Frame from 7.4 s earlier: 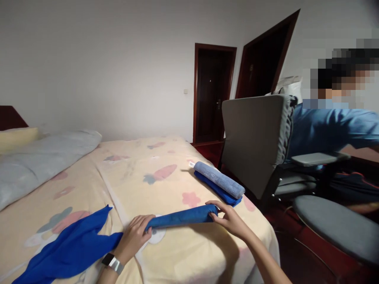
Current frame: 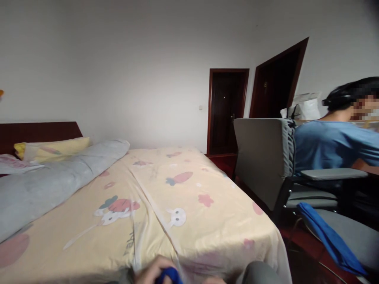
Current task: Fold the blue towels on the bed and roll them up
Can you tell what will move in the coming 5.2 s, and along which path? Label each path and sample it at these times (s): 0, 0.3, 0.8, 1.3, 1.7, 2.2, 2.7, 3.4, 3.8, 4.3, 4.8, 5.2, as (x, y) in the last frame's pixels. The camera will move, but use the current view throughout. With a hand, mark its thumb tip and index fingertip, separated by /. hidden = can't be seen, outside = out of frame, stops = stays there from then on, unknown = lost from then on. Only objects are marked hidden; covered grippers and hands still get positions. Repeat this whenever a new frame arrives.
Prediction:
royal blue towel: hidden hidden hidden (178, 173) (179, 141) (186, 215) (186, 211) (184, 201) (183, 191) (186, 181) (192, 201) (183, 200)

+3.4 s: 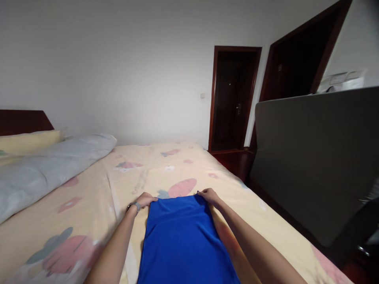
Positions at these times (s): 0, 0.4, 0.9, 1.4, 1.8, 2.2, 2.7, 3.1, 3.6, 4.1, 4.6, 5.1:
royal blue towel: (184, 241) (183, 241) hidden hidden (182, 269) (182, 258) (180, 261) (180, 267) (181, 258) (179, 255) (179, 270) (179, 260)
right hand: (197, 193)/(200, 197) (203, 184)/(202, 185) unknown

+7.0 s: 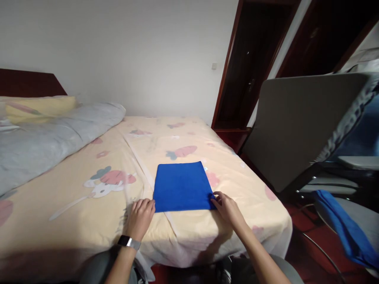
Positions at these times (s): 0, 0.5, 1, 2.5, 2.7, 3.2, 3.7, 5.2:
left hand: (153, 204)/(156, 202) (177, 218)/(182, 202) (163, 212)/(169, 201) (157, 195)/(155, 195) (157, 193)/(157, 195) (153, 195)/(156, 196) (164, 200)/(170, 195) (169, 203)/(176, 192)
right hand: (214, 197)/(212, 194) (189, 217)/(185, 202) (207, 210)/(203, 198) (210, 190)/(209, 190) (211, 188)/(209, 189) (213, 189)/(211, 191) (205, 194)/(201, 188) (201, 200)/(195, 189)

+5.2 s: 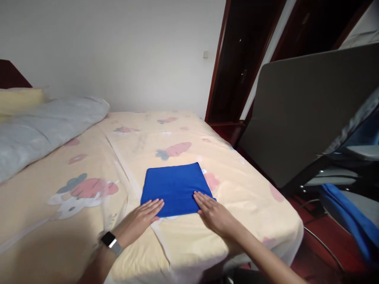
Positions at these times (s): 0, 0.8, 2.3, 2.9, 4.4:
left hand: (159, 218)/(168, 203) (168, 218)/(177, 207) (161, 219)/(168, 204) (139, 219)/(152, 211) (173, 214)/(182, 203)
right hand: (200, 211)/(192, 197) (184, 216)/(174, 207) (184, 213)/(177, 200) (212, 209)/(200, 201) (176, 214)/(171, 203)

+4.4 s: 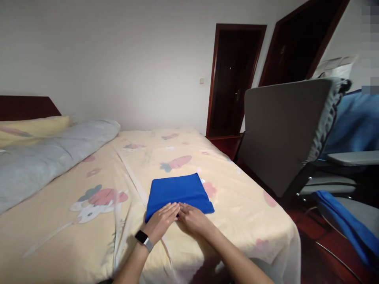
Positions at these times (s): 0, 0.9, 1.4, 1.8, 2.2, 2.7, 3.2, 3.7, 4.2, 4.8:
left hand: (176, 217)/(184, 208) (150, 224)/(158, 212) (152, 200)/(150, 196) (150, 205)/(148, 203) (163, 215)/(168, 206) (164, 215)/(171, 204) (160, 215)/(165, 206) (163, 216)/(172, 207) stops
right hand: (179, 218)/(174, 208) (210, 213)/(198, 204) (204, 193)/(203, 188) (208, 196)/(205, 190) (198, 201)/(192, 196) (191, 210)/(183, 202) (203, 206)/(196, 197) (191, 211)/(183, 203) (200, 207)/(193, 197) (199, 210)/(191, 202)

